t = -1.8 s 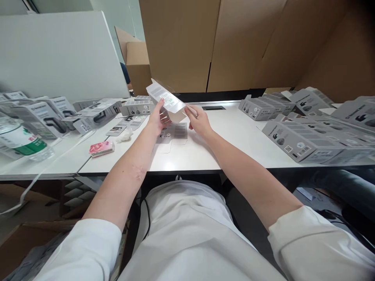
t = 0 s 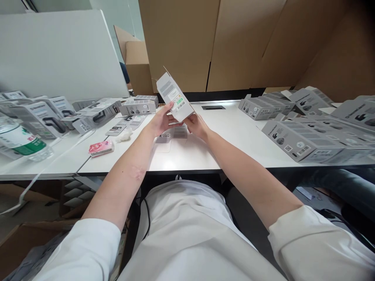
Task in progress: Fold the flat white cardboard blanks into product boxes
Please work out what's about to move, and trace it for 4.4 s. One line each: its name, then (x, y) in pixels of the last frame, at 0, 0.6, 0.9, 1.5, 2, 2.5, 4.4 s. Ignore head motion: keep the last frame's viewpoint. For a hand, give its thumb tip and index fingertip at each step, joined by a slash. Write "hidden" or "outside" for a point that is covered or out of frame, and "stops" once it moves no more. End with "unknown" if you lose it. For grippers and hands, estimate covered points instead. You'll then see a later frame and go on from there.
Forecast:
white printed product box: (175, 97) (174, 97) (169, 100) (174, 99) (173, 101) (173, 97) (161, 102)
left hand: (174, 99)/(178, 105) (172, 97)/(178, 107) (161, 93)/(171, 104) (172, 98)/(178, 108) (170, 98)/(177, 107) (173, 98)/(178, 105) (155, 91)/(167, 100)
right hand: (176, 115)/(182, 126) (176, 113)/(179, 124) (174, 112)/(179, 125) (179, 107)/(182, 126) (179, 107)/(181, 125) (178, 110)/(182, 124) (173, 112)/(179, 120)

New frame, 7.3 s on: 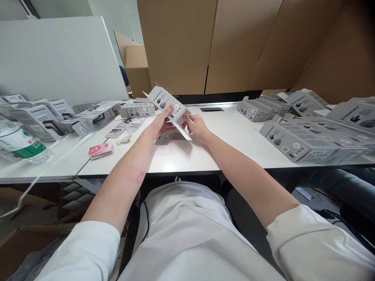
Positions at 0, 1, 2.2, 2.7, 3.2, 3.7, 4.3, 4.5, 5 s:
white printed product box: (168, 105) (170, 107) (168, 98) (156, 96) (155, 94) (160, 93) (151, 100) (152, 100) (157, 98)
right hand: (176, 109)/(183, 128) (173, 119)/(184, 129) (182, 109)/(186, 118) (184, 118)/(187, 124) (186, 122)/(186, 126) (188, 122)/(187, 126) (178, 119)/(180, 125) (173, 118)/(178, 125) (172, 118)/(176, 127)

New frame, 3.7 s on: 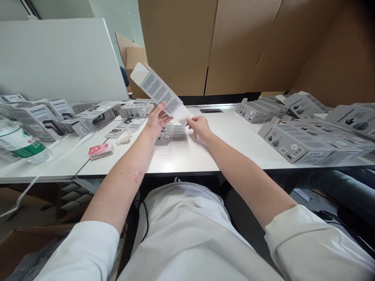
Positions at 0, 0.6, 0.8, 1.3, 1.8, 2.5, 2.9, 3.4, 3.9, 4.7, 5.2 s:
white printed product box: (161, 94) (152, 101) (152, 101) (157, 99) (158, 99) (155, 105) (158, 102) (159, 100) (156, 101) (158, 99) (154, 100)
left hand: (166, 102)/(166, 104) (153, 96)/(158, 104) (151, 95)/(159, 104) (156, 96)/(162, 104) (160, 97)/(165, 105) (149, 97)/(160, 105) (154, 98)/(164, 107) (157, 97)/(166, 107) (150, 96)/(161, 103) (157, 95)/(166, 104) (150, 94)/(161, 103)
right hand: (188, 123)/(187, 127) (178, 120)/(179, 126) (173, 119)/(177, 126) (172, 119)/(175, 128) (172, 120)/(180, 130) (172, 115)/(176, 127) (173, 116)/(179, 128) (178, 120)/(182, 129) (173, 115)/(177, 128) (177, 115)/(183, 128) (174, 119)/(178, 124)

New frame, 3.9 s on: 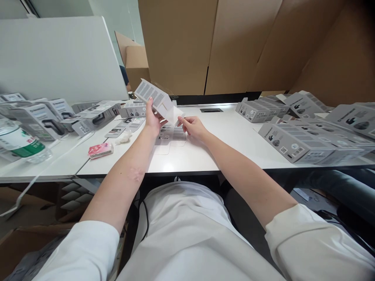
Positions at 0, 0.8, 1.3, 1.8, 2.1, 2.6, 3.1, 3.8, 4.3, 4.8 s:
white printed product box: (156, 100) (158, 98) (154, 99) (153, 101) (152, 101) (155, 102) (157, 101) (166, 104) stops
left hand: (150, 95)/(161, 102) (157, 94)/(166, 103) (150, 93)/(161, 103) (149, 93)/(160, 104) (148, 94)/(161, 104) (153, 95)/(162, 103) (156, 95)/(163, 105) (177, 110)/(172, 113) (176, 107)/(172, 112) (178, 110)/(173, 113)
right hand: (173, 114)/(177, 127) (177, 114)/(184, 127) (174, 118)/(178, 124) (175, 122)/(182, 107) (177, 118)/(181, 112) (175, 124)/(182, 108) (176, 122)/(184, 107) (175, 121)/(184, 105) stops

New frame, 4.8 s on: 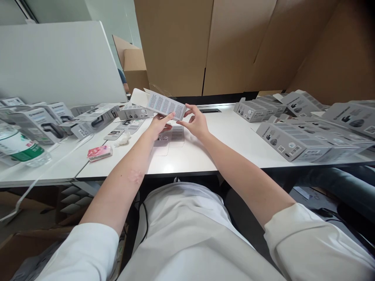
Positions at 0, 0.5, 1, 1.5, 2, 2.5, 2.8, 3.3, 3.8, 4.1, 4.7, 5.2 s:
white printed product box: (165, 105) (163, 105) (162, 102) (177, 112) (183, 113) (185, 112) (183, 112) (166, 107) (169, 111) (168, 110) stops
left hand: (176, 112)/(172, 114) (175, 111)/(171, 113) (170, 105)/(167, 111) (184, 127)/(173, 120) (187, 134)/(177, 122) (185, 134)/(179, 123) (186, 134)/(178, 124) (168, 105)/(170, 116) (172, 109)/(171, 120) (174, 109)/(173, 119) (175, 111)/(173, 120) (181, 116)/(169, 120)
right hand: (175, 123)/(183, 105) (175, 125)/(180, 103) (177, 119)/(181, 103) (189, 110)/(192, 105) (193, 105)/(193, 110) (192, 104)/(190, 109) (191, 104)/(189, 111) (176, 116)/(179, 108) (176, 116)/(180, 117) (177, 115)/(182, 116) (173, 122)/(183, 118) (176, 124)/(173, 104)

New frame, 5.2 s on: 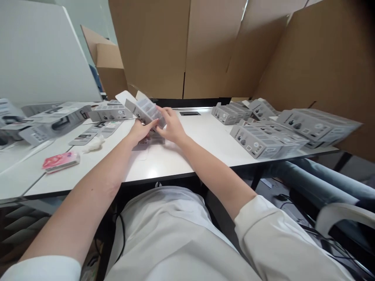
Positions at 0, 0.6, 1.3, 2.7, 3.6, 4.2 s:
white printed product box: (148, 110) (178, 113) (317, 120) (286, 121) stops
flat white printed cardboard blank: (149, 140) (149, 140) (149, 140) (149, 140) (149, 136) (146, 125)
left hand: (161, 119)/(149, 122) (163, 128)/(155, 127) (161, 131)/(154, 127) (157, 137)/(139, 134) unknown
right hand: (156, 127)/(153, 107) (182, 118)/(176, 108) (301, 125)/(309, 115) (169, 118)/(169, 110) (151, 147)/(150, 127) (147, 137)/(147, 116)

